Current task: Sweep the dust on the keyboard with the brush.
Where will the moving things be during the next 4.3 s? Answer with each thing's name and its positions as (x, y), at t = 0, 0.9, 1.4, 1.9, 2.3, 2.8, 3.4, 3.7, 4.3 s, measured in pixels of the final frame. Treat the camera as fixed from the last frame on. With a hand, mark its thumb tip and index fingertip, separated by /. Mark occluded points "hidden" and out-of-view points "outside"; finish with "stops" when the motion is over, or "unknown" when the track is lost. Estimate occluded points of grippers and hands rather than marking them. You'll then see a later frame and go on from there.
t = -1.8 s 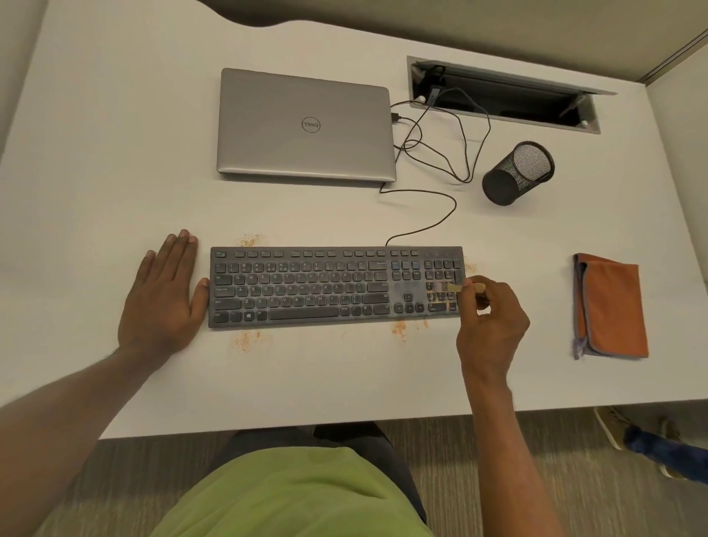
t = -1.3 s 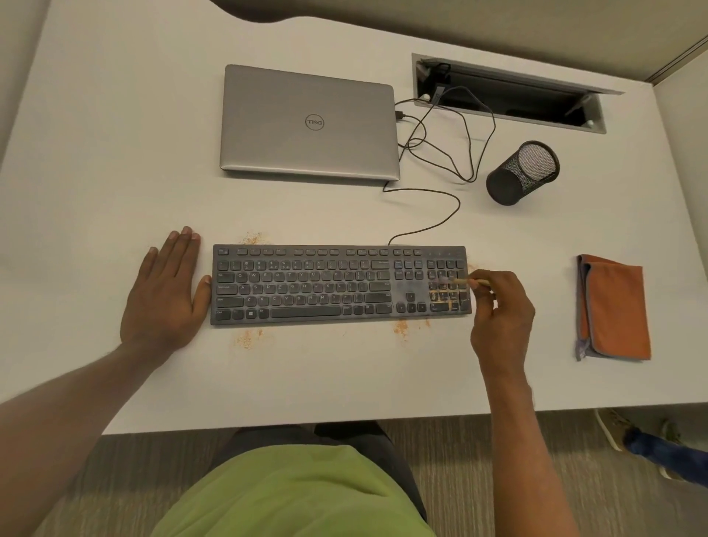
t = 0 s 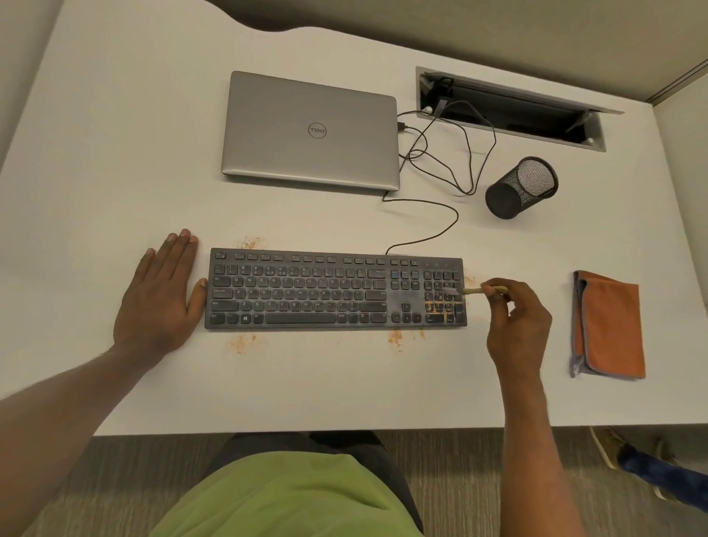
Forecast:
small wooden-handled brush: (473, 291) (476, 306) (493, 308) (489, 307) (484, 310) (490, 315) (495, 322) (462, 289) (455, 302)
right hand: (489, 290)/(486, 286) (492, 305)/(487, 301) (509, 307)/(506, 302) (505, 309)/(503, 299) (496, 313)/(493, 301) (503, 319)/(500, 310) (512, 319)/(509, 312) (475, 298)/(475, 290) (468, 309)/(464, 303)

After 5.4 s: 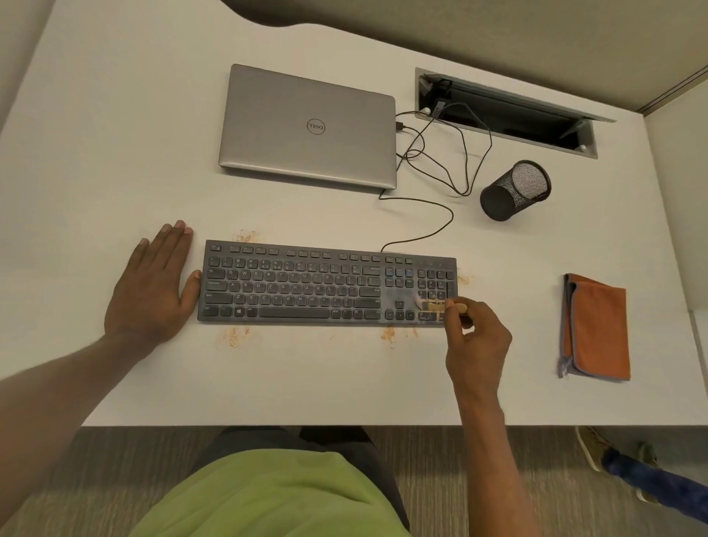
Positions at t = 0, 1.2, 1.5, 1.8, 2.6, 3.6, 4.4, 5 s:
small wooden-handled brush: (440, 307) (450, 303) (441, 300) (450, 297) (456, 301) (467, 293) (462, 309) (476, 297)
right hand: (452, 304)/(445, 304) (463, 303)/(458, 302) (451, 303)/(445, 294) (463, 304)/(457, 291) (469, 305)/(466, 296) (479, 297)/(479, 290) (478, 307)/(474, 302) (493, 294)/(488, 289)

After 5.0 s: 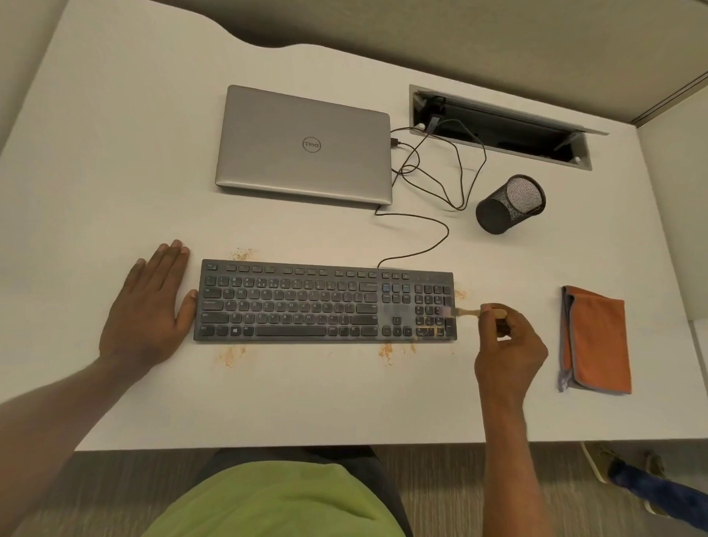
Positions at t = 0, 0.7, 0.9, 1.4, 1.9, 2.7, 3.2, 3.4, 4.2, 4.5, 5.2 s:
small wooden-handled brush: (472, 313) (475, 305) (472, 328) (470, 332) (471, 334) (467, 324) (469, 323) (461, 329) (476, 315) (471, 331) (477, 332)
right hand: (489, 310)/(485, 305) (488, 309)/(487, 302) (486, 327)/(482, 321) (486, 335)/(482, 329) (486, 335)/(483, 330) (474, 331)/(470, 322) (483, 334)/(480, 324) (471, 337)/(465, 326) (492, 320)/(488, 313) (485, 334)/(481, 328) (494, 333)/(490, 329)

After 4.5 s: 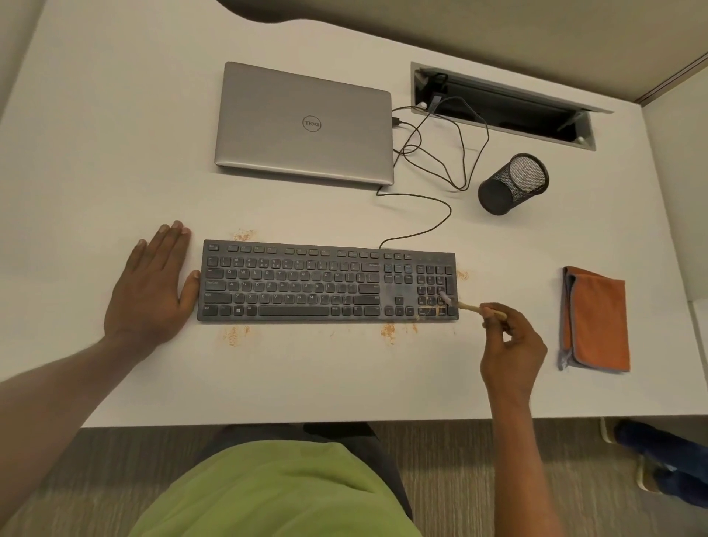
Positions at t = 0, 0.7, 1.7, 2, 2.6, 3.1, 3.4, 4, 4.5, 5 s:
small wooden-handled brush: (473, 309) (480, 310) (451, 302) (460, 298) (478, 299) (463, 288) (450, 297) (452, 315) (456, 310) (456, 289)
right hand: (487, 312)/(483, 306) (496, 310)/(492, 307) (467, 310)/(459, 301) (476, 306)/(471, 299) (492, 305)/(487, 297) (478, 292)/(475, 286) (463, 299)/(457, 295) (465, 311)/(459, 310) (467, 304)/(461, 304) (473, 296)/(465, 288)

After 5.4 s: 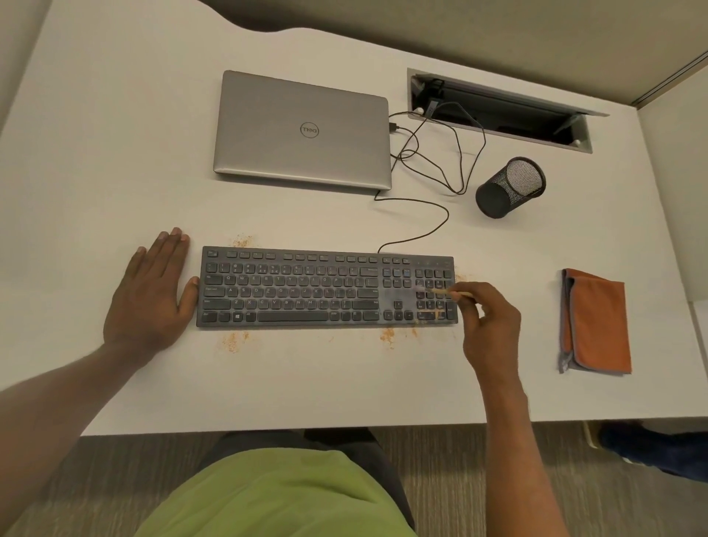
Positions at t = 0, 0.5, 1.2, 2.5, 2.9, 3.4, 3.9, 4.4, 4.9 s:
small wooden-handled brush: (446, 292) (448, 292) (470, 282) (449, 292) (443, 315) (440, 333) (440, 340) (451, 338) (442, 310)
right hand: (460, 298)/(452, 290) (465, 290)/(459, 288) (491, 278)/(480, 281) (467, 286)/(456, 289) (457, 309)/(451, 308) (453, 332)/(448, 326) (454, 342)/(451, 336) (464, 342)/(460, 336) (458, 313)/(445, 307)

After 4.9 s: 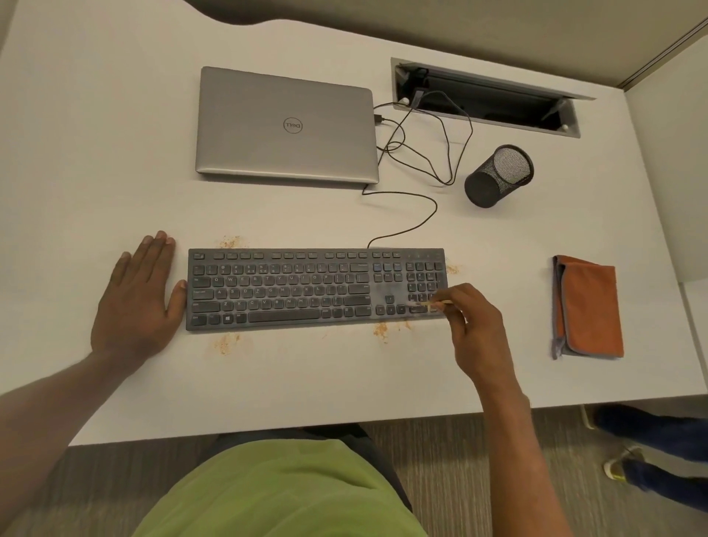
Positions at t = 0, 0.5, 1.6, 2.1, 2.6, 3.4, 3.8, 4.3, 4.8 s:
small wooden-handled brush: (433, 303) (435, 301) (456, 295) (459, 303) (461, 318) (455, 327) (456, 310) (458, 304) (468, 295)
right hand: (449, 305)/(436, 300) (447, 302)/(439, 298) (473, 298)/(471, 292) (473, 310)/(473, 302) (472, 328)/(471, 318) (465, 336)/(465, 325) (471, 319)/(464, 310) (475, 311)/(467, 303) (479, 304)/(477, 293)

